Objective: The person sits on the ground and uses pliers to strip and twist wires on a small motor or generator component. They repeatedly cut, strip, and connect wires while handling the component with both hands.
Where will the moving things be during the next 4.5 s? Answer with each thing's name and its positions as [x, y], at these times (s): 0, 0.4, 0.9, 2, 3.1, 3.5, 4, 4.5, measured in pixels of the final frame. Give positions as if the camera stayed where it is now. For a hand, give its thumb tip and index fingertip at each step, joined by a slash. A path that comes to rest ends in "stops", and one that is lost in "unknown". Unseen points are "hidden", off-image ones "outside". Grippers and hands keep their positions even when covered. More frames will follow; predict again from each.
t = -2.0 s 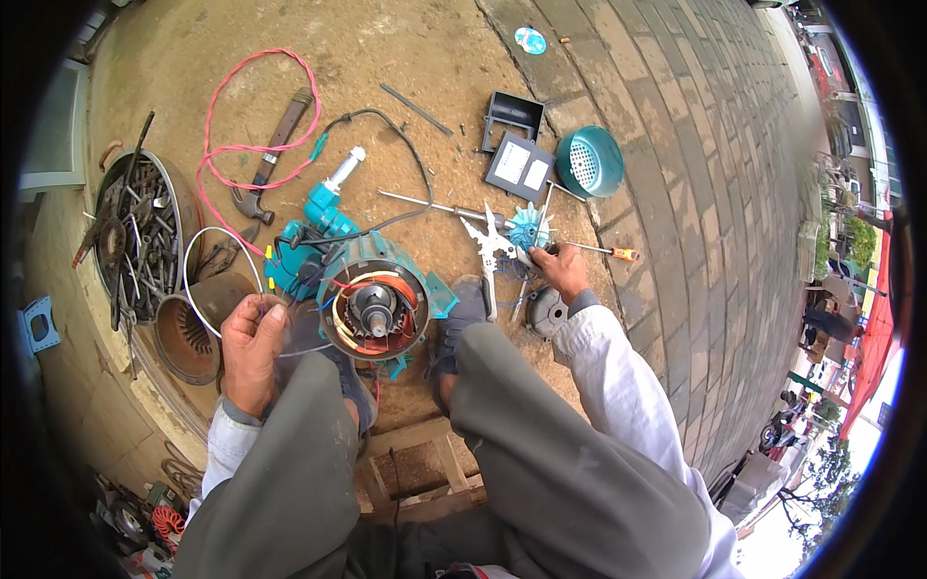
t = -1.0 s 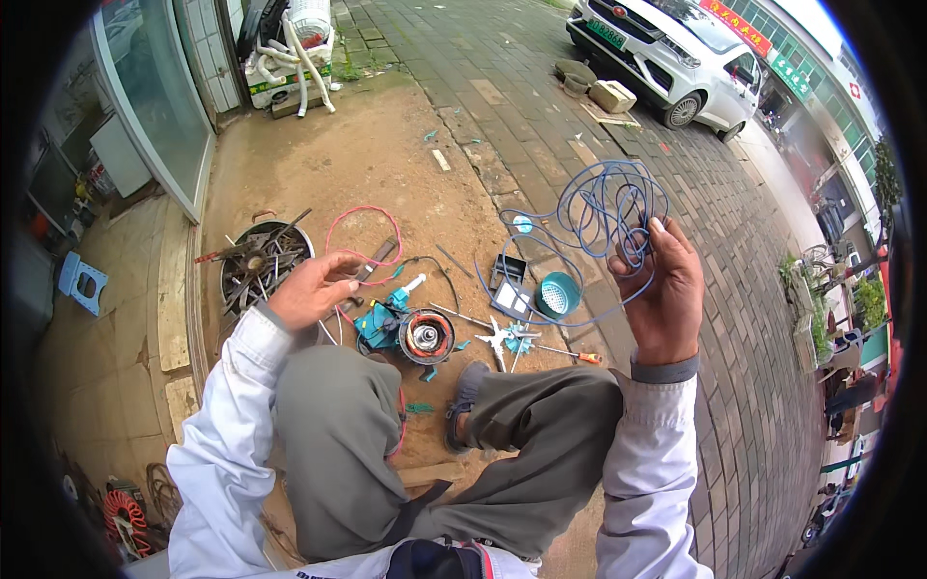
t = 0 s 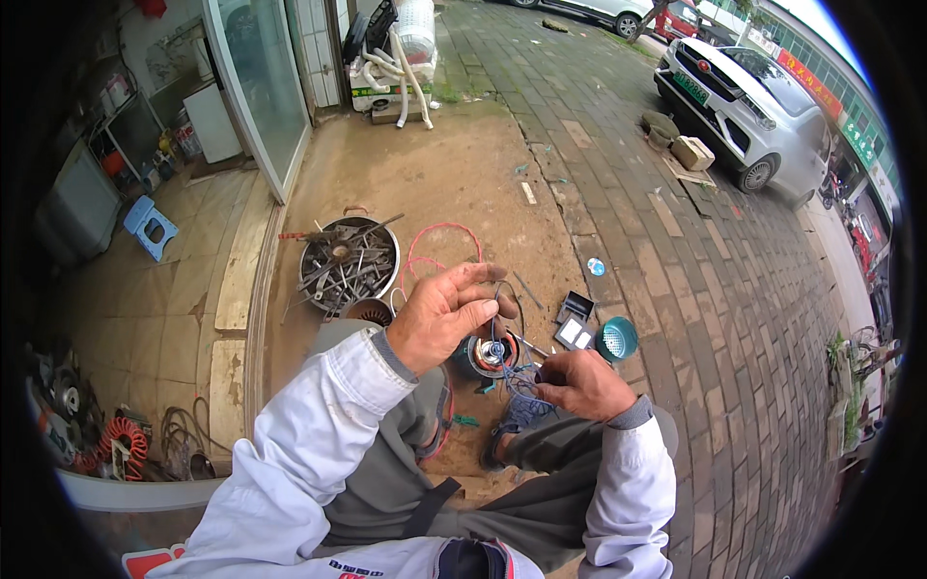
metal wire-stripping pliers with grey handles: [554, 368] [554, 368] [554, 368] [554, 368] [554, 368] [552, 369] [576, 371] [623, 304]
tangled bundle of thin blue wire: [524, 394] [463, 411] [451, 387] [426, 372] [455, 389] [481, 370] [495, 346] [451, 379]
left hand: [494, 306]/[505, 274] [489, 293]/[503, 272] [348, 233]/[374, 212] [329, 250]/[348, 228] [410, 314]/[420, 314] [439, 323]/[438, 329] [475, 326]/[466, 337] [451, 295]/[464, 299]
right hand: [542, 384]/[549, 376] [505, 373]/[515, 310] [528, 406]/[535, 401] [445, 371]/[441, 376] [636, 414]/[632, 413] [545, 400]/[547, 400] [565, 392]/[567, 395] [606, 357]/[626, 378]

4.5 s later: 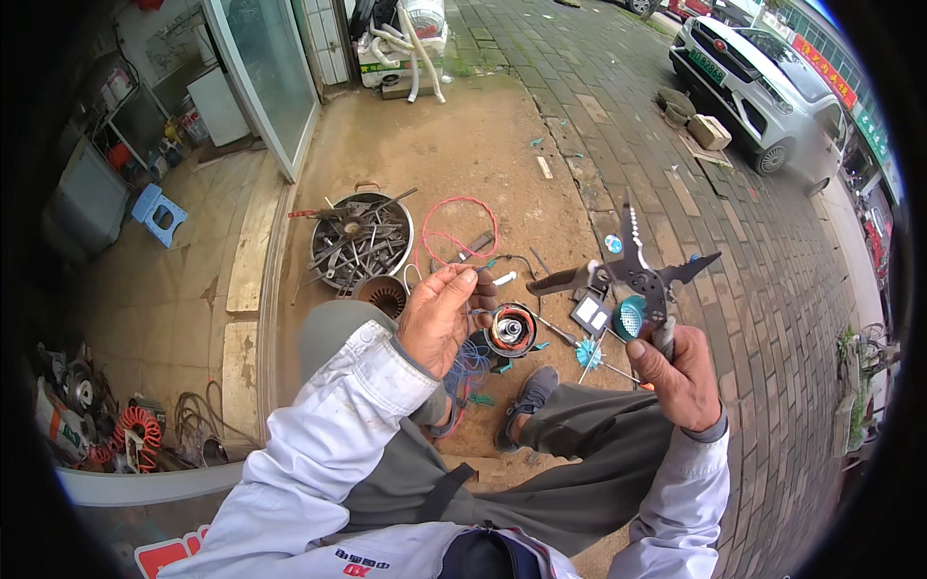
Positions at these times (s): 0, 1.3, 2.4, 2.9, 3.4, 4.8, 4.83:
metal wire-stripping pliers with grey handles: [650, 285] [547, 354] [534, 359] [523, 362] [526, 365] [520, 367] [535, 366]
tangled bundle of thin blue wire: [466, 362] [462, 355] [463, 371] [470, 372] [469, 375] [461, 397] [461, 396]
left hand: [467, 272]/[480, 277] [471, 309]/[477, 300] [472, 337]/[471, 329] [475, 345]/[482, 334] [476, 347]/[481, 337] [492, 355]/[474, 351] [490, 353]/[470, 351]
right hand: [631, 342]/[650, 364] [538, 378]/[546, 332] [562, 399]/[567, 335] [543, 403]/[550, 339] [545, 404]/[551, 342] [535, 395]/[536, 359] [537, 390]/[536, 360]

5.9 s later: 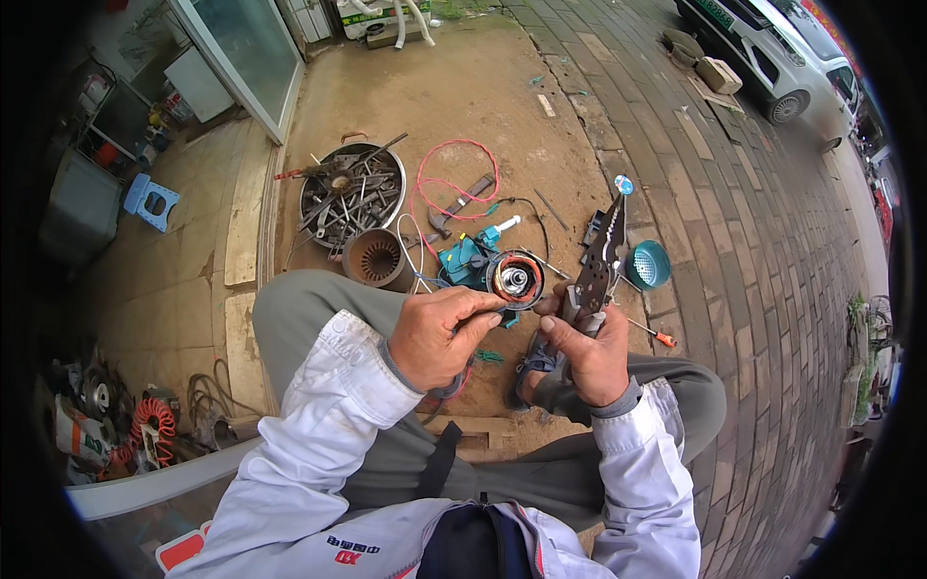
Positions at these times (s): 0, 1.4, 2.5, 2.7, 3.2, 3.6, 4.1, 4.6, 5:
metal wire-stripping pliers with grey handles: [595, 275] [577, 281] [754, 258] [784, 257] [753, 236] [737, 231] [736, 232] [737, 240] [726, 234]
tangled bundle of thin blue wire: [432, 287] [456, 301] [642, 314] [679, 301] hidden hidden hidden hidden hidden
left hand: [490, 319]/[496, 301] [507, 339]/[508, 329] [231, 311]/[233, 298] [301, 380]/[300, 375] [379, 395]/[375, 384] [356, 410]/[350, 400] [336, 378]/[334, 371] [338, 383]/[334, 384] [320, 376]/[318, 375]
right hand: [544, 322]/[556, 293] [533, 335]/[541, 303] [720, 286]/[727, 251] [756, 273]/[759, 247] [723, 253]/[727, 234] [716, 248]/[720, 225] [723, 249]/[716, 229] [733, 257]/[721, 241] [713, 251]/[707, 235]

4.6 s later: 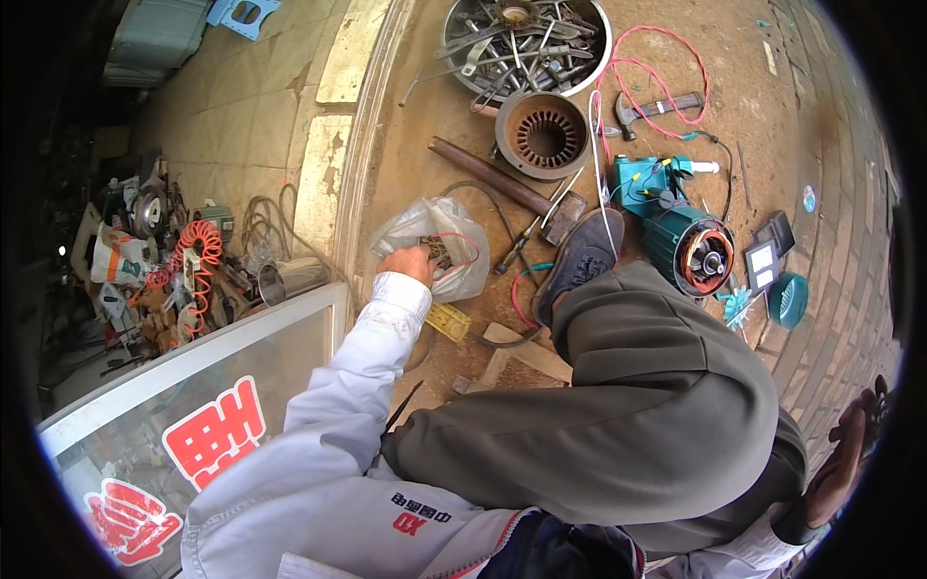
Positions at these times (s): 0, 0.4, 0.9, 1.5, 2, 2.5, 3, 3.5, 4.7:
metal wire-stripping pliers with grey handles: [873, 413] hidden [875, 406] hidden [328, 248] [401, 179] [466, 155] [530, 138] [456, 148]
length of blue wire: hidden [421, 265] [360, 281] [333, 289] [314, 310] [391, 272] [410, 245] [410, 226] [448, 197]
translucent plastic bag of wire scraps: [435, 249] [430, 255] [437, 279] [437, 279] [437, 279] [437, 279] [444, 285] [390, 318] [259, 448]
tangle of yellow wires: [436, 252] [436, 252] [417, 280] [405, 297] [365, 364] [375, 338] [427, 298] [416, 281] [451, 285]
left hand: [430, 264]/[424, 261] [412, 259]/[409, 256] [318, 269]/[321, 278] [282, 263]/[296, 256] [263, 282]/[280, 270] [352, 250]/[361, 223] [437, 268]/[436, 251] [389, 276]/[389, 273] [445, 248]/[459, 233]
right hand: [862, 426]/[867, 394] [863, 417]/[868, 386] [859, 405]/[875, 373] [852, 431]/[872, 384] [345, 331]/[351, 286] [370, 251]/[386, 244] [414, 197]/[418, 222] [466, 176]/[459, 199] [426, 197]/[417, 231]

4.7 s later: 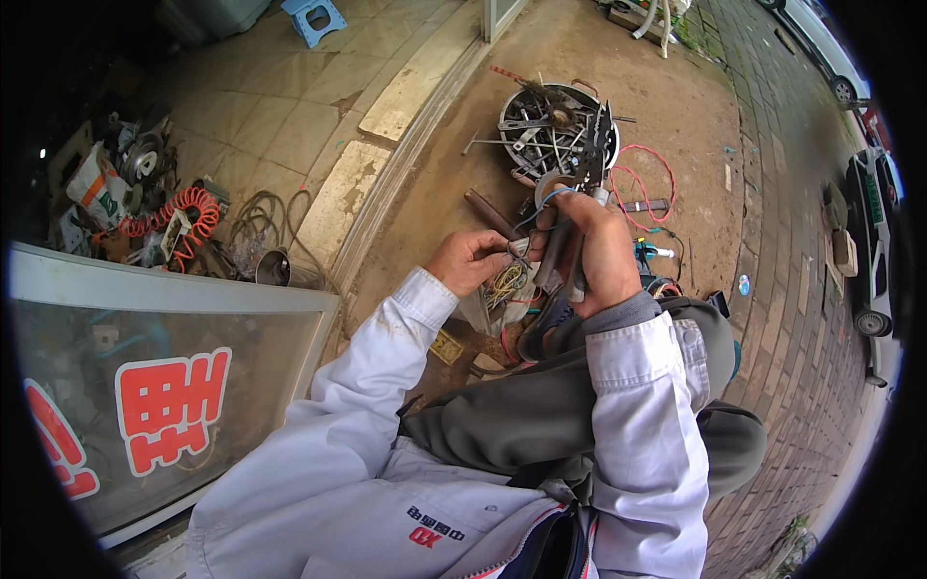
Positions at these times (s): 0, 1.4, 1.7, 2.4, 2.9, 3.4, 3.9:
metal wire-stripping pliers with grey handles: [591, 174] [516, 262] [524, 263] [517, 266] [516, 270] [511, 276] [512, 278]
length of blue wire: [542, 210] [475, 227] [468, 226] [469, 232] [470, 233] [477, 226] [476, 225]
left hand: [506, 255]/[514, 248] [464, 230]/[471, 221] [453, 227]/[459, 212] [467, 235]/[470, 221] [470, 238]/[476, 230] [492, 249]/[483, 230] [487, 249]/[474, 234]
right hand: [565, 193]/[546, 214] [530, 319]/[557, 263] [532, 321]/[565, 260] [530, 320]/[560, 262] [529, 322]/[555, 290] [521, 328]/[534, 303] [523, 326]/[532, 303]

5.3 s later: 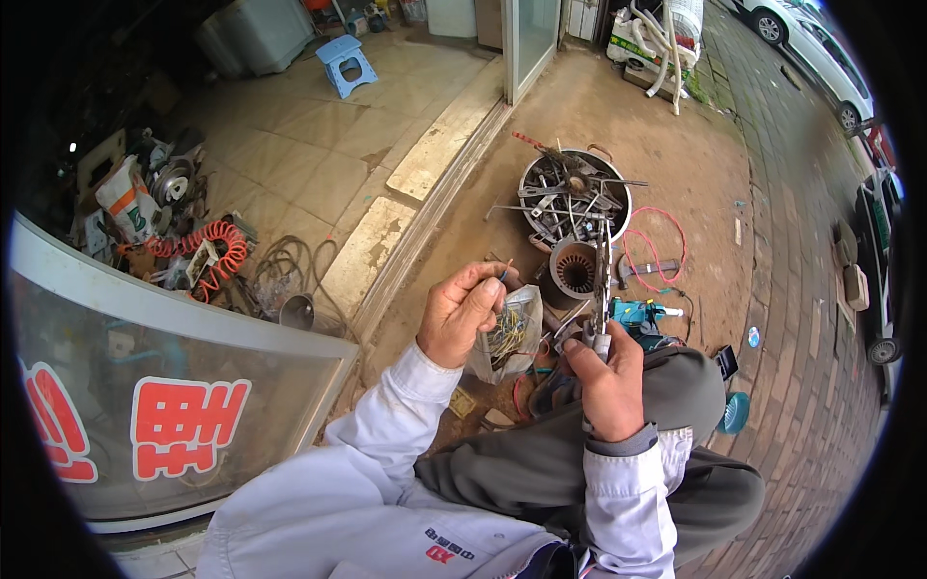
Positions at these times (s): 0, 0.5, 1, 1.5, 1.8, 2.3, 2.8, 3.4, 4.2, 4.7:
metal wire-stripping pliers with grey handles: [601, 304] [585, 271] [756, 287] hidden [876, 380] [854, 338] [736, 390] [742, 337] stops
length of blue wire: [501, 281] [533, 258] [744, 273] [795, 352] [807, 377] [821, 332] [715, 295] [659, 325] [666, 334] [668, 337]
translucent plastic bag of wire scraps: [507, 336] [507, 336] [497, 346] [480, 339] [480, 339] [480, 339] [480, 339] hidden hidden hidden
tangle of yellow wires: [505, 333] [505, 333] [495, 342] [455, 354] [464, 372] hidden hidden hidden hidden hidden
left hand: [492, 279]/[505, 274] [515, 251]/[530, 235] [505, 334]/[507, 311] [453, 362]/[451, 328] [463, 312]/[463, 286] [805, 348]/[793, 342] [725, 273]/[707, 282] [653, 325]/[648, 333] [652, 320]/[648, 329] [662, 339]/[660, 333]
right hand: [571, 342]/[572, 333] [535, 300]/[539, 287] [705, 299]/[703, 255] unknown

